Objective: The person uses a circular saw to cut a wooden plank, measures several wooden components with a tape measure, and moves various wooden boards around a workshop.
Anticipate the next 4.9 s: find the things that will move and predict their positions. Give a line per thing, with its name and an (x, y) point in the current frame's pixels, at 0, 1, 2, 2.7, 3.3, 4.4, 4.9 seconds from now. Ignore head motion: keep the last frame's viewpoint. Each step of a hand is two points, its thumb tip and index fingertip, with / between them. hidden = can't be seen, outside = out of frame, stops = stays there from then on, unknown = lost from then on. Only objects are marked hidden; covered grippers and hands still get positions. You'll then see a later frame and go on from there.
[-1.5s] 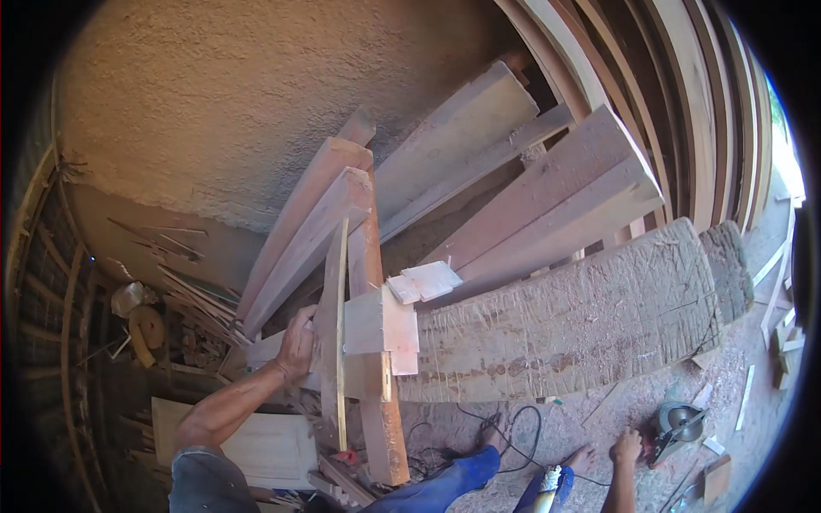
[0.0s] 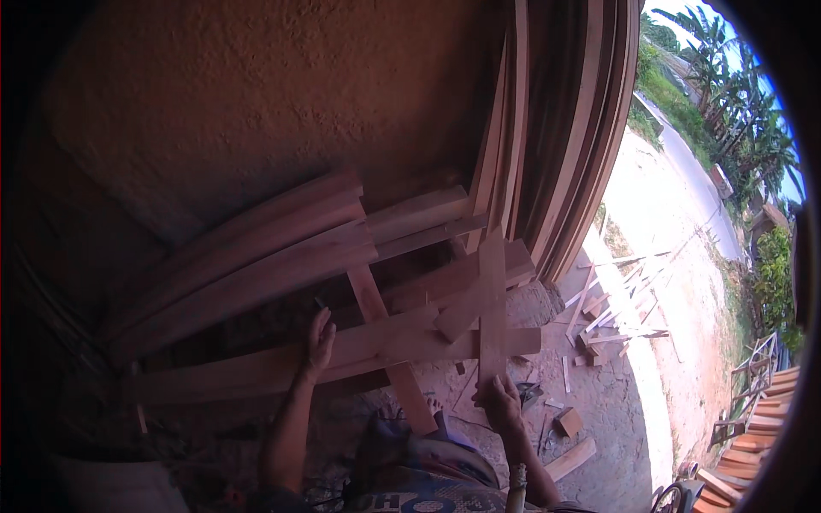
pale wooden plank: (295, 363) (288, 369) (258, 454) (154, 357) (242, 413) (294, 379) (294, 379)
wooden cross-shaped cutting jig: (485, 308) (521, 318) stops
cigarette: (517, 487) (517, 487) (517, 487) (517, 487) (517, 487) outside (383, 439)
left hand: (332, 325)/(326, 308) (227, 396)/(235, 405) (190, 464)/(195, 438) (173, 460)/(163, 446) (254, 384)/(246, 391) outside (368, 506)/(350, 466)
right hand: (496, 379)/(486, 379) (521, 355)/(520, 353) (540, 405)/(528, 393) (437, 427)/(432, 395) (390, 385)/(385, 361) (460, 467)/(457, 475) (477, 469)/(477, 465)

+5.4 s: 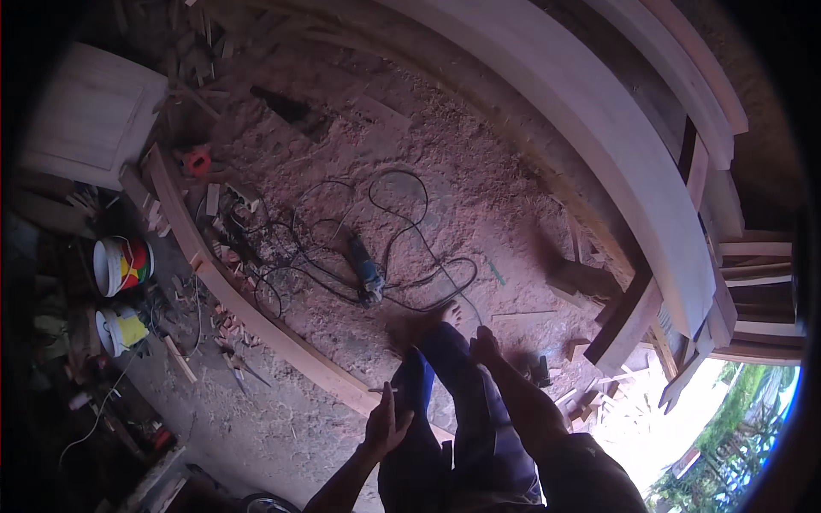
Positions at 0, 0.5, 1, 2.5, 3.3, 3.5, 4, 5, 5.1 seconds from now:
pale wooden plank: (577, 109) (577, 109) (577, 109) (577, 109) (577, 109) (577, 109) outside outside outside
light pinkish wooden plank: (667, 64) (667, 64) (667, 64) (667, 64) (667, 64) (667, 64) outside outside outside
green pencil: (495, 271) (495, 266) (448, 312) (655, 211) (621, 26) outside outside hidden hidden
cigarette: (382, 390) (355, 417) (355, 378) (345, 292) (329, 89) (363, 18) outside stops
left hand: (412, 413)/(383, 382) (387, 405)/(358, 380) (388, 401)/(359, 373) (349, 444)/(252, 389) (349, 38)/(280, 12) outside outside stops
right hand: (471, 341)/(478, 335) (490, 288)/(496, 268) (425, 326)/(428, 313) (635, 238)/(660, 153) (629, 45)/(621, 34) outside outside outside outside

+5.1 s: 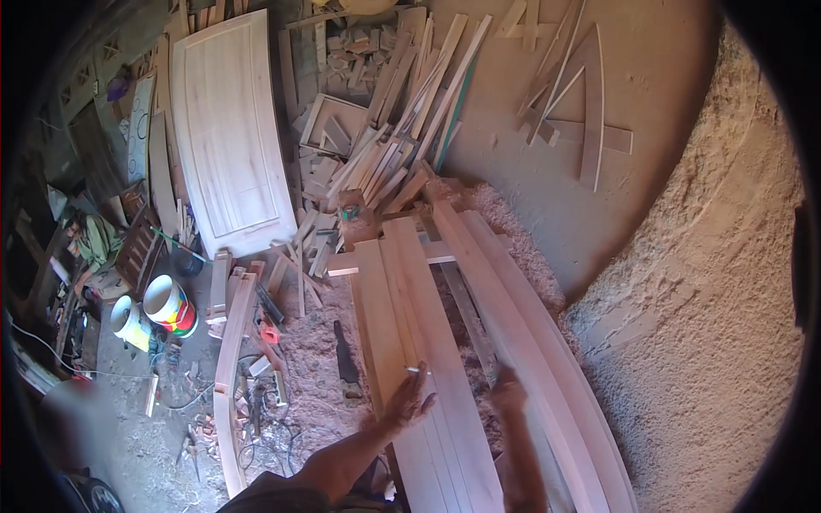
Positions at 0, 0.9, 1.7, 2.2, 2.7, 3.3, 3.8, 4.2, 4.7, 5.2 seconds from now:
reddish wooden plank: (527, 349) (494, 346) (501, 346) (491, 349) (488, 359) (488, 348) stops
pinkish wooden plank: (562, 353) (562, 353) (562, 353) (562, 353) (562, 353) (534, 321) (514, 320) (510, 323) (528, 349) (528, 349)
green pencil: hidden (516, 402) (542, 382) (506, 415) (527, 421) (544, 396) (555, 376) (546, 379) (442, 359) (361, 230)
cigarette: (417, 369) (416, 374) (420, 374) (417, 371) (417, 373) (420, 375) (421, 372) (424, 370) (379, 360) hidden
left hand: (433, 396)/(422, 363) (433, 399)/(421, 367) (435, 401)/(424, 368) (433, 398)/(423, 366) (433, 397)/(423, 367) (434, 400)/(425, 368) (436, 397)/(426, 365) (440, 396)/(428, 366) (395, 382)/(383, 355) (251, 423)/(237, 417)
right hand: (500, 377)/(501, 364) (502, 408)/(528, 387) (536, 378)/(536, 384) (510, 412)/(519, 397) (526, 423)/(536, 414) (573, 361)/(576, 365) (552, 373)/(555, 376) (542, 382)/(551, 377) (439, 360)/(441, 347) (358, 234)/(366, 221)

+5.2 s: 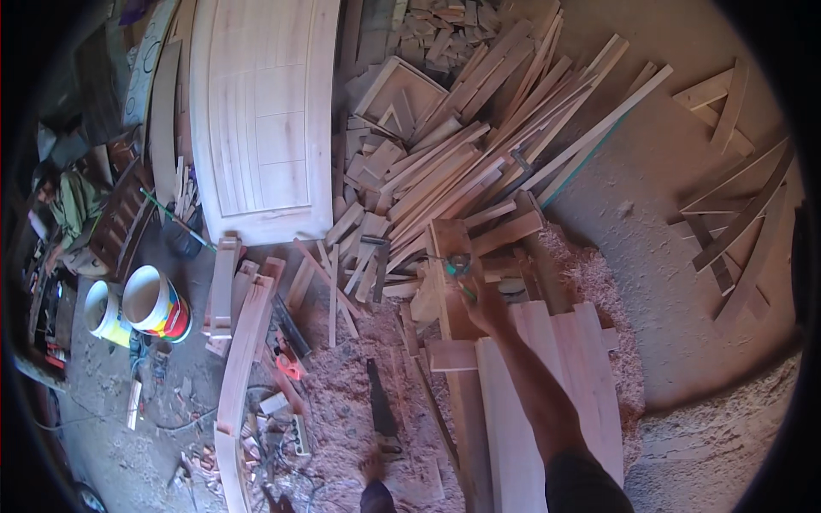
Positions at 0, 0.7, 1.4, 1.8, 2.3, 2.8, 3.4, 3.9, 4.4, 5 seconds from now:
green tape measure: (457, 265) (421, 369) outside outside outside outside (609, 450) (619, 445) outside hidden
green pencil: (468, 294) (428, 391) outside outside hidden hidden (602, 456) (610, 450) outside outside
left hand: (285, 502)/(264, 491) (314, 468)/(292, 445) outside/(496, 487) outside outside (551, 467)/(534, 438) unknown
right hand: (464, 299)/(475, 280) (431, 371)/(419, 362) outside outside outside outside (605, 434)/(597, 438) (616, 427)/(606, 429) outside outside

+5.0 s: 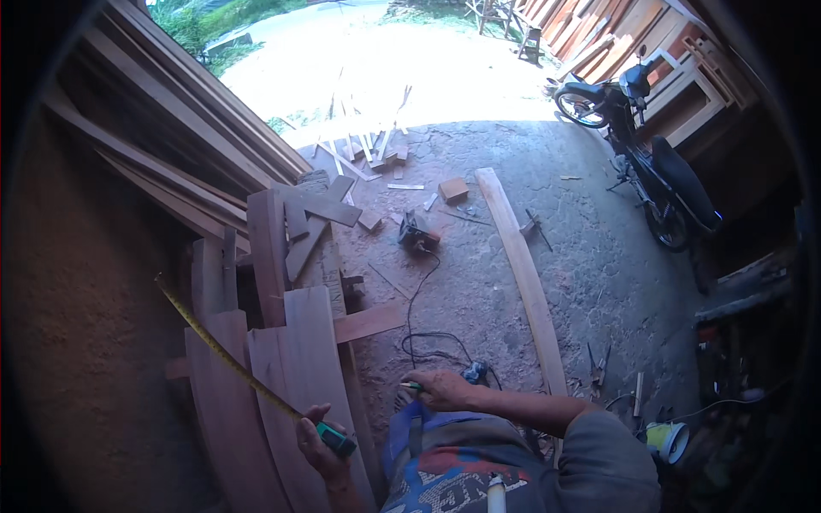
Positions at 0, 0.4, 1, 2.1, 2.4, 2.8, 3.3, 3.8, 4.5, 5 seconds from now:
green tape measure: (335, 440) (428, 350) (505, 203) (507, 76) (512, 54) (518, 45) (548, 42) (583, 55) (633, 65) (658, 61)
green pencil: (410, 385) (470, 344) (532, 169) (545, 100) (550, 84) (555, 71) (571, 66) (596, 70) (626, 75) (639, 86)
left hand: (303, 421)/(316, 409) (425, 324)/(438, 333) (510, 186)/(515, 198) (509, 74)/(513, 80) (517, 53)/(517, 58) (524, 45)/(523, 48) (555, 45)/(552, 46) (587, 57)/(586, 58) (637, 69)/(636, 69) (661, 69)/(660, 68)
right hand: (409, 396)/(405, 383) (468, 348)/(465, 341) (525, 164)/(520, 171) (543, 95)/(542, 103) (547, 79)/(546, 87) (553, 67)/(552, 73) (570, 63)/(569, 68) (596, 67)/(591, 67) (637, 81)/(635, 80) (648, 96)/(647, 94)

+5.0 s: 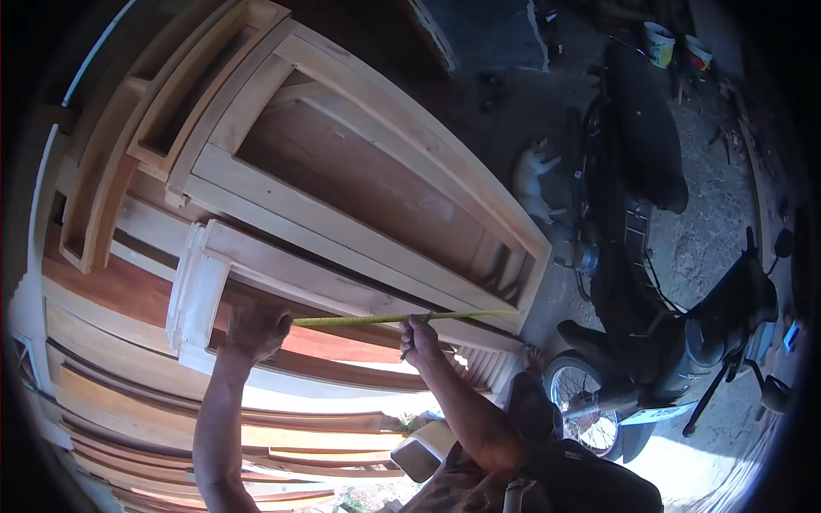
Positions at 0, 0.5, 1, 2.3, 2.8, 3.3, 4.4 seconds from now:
green tape measure: (267, 336) (220, 259) (250, 236) (224, 225) (191, 222) (203, 221) (178, 172)
green pencil: (405, 353) (436, 337) (459, 326) (461, 329) (461, 331) (460, 333) hidden
left hand: (295, 311)/(290, 314) (229, 252)/(229, 249) (260, 226)/(259, 223) (232, 213)/(230, 210) (200, 207)/(198, 207) (215, 204)/(212, 204) (186, 171)/(178, 170)
right hand: (418, 310)/(417, 318) (466, 317)/(465, 320) (471, 309)/(469, 312) (472, 314)/(470, 315) (471, 315)/(471, 316) (472, 313)/(473, 318) (468, 291)/(471, 295)

